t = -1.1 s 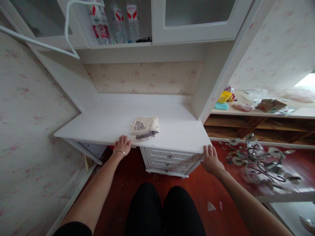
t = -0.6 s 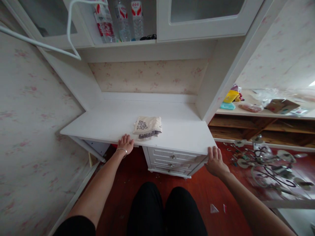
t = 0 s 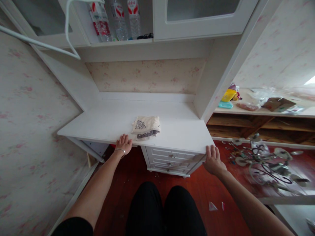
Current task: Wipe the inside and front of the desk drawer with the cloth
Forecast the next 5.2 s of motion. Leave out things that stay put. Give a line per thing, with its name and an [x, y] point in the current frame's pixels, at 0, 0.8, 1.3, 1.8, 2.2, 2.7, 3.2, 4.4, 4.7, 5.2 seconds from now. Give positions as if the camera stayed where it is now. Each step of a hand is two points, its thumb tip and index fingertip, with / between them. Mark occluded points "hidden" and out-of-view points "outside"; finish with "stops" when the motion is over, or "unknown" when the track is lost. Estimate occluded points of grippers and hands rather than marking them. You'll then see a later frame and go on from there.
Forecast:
white-fronted wooden drawer: [171, 155] [171, 155] [171, 155] [171, 155] [171, 155] [171, 155] [170, 155] [175, 179] [175, 193] [169, 191]
right hand: [204, 160]/[208, 147] [204, 160]/[208, 146] [204, 160]/[209, 146] [204, 160]/[209, 146] [204, 160]/[208, 147] [186, 167]/[182, 157] [173, 166]/[169, 156] [177, 225]/[168, 213] [154, 154]/[151, 150] [147, 135]/[147, 129]

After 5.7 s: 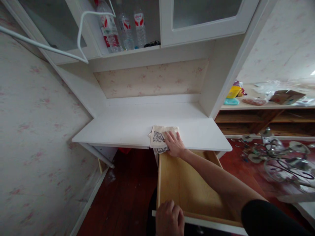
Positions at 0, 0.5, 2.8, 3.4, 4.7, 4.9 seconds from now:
cream cloth with dark print: [164, 138] [167, 143] [175, 184] [173, 160] [175, 179] [175, 183]
right hand: [169, 151]/[164, 140] [172, 154]/[163, 149] [180, 207]/[173, 201] [171, 168]/[165, 158] unknown

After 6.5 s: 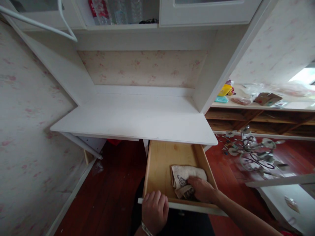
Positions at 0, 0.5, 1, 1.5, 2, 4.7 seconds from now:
cream cloth with dark print: [188, 180] [160, 173] [161, 153] [183, 154] [187, 179] [199, 188]
right hand: [198, 193]/[189, 187] [162, 190]/[159, 184] [161, 162]/[157, 155] [187, 160]/[180, 152] [196, 191]/[188, 184] [198, 190]/[197, 187]

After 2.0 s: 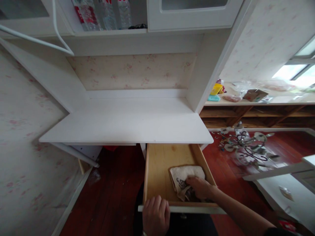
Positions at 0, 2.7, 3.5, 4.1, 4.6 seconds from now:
cream cloth with dark print: [187, 180] [199, 189] [171, 180] [188, 180] [186, 178]
right hand: [197, 191]/[188, 185] [198, 190]/[197, 188] [175, 178]/[174, 179] [198, 197]/[181, 186] unknown

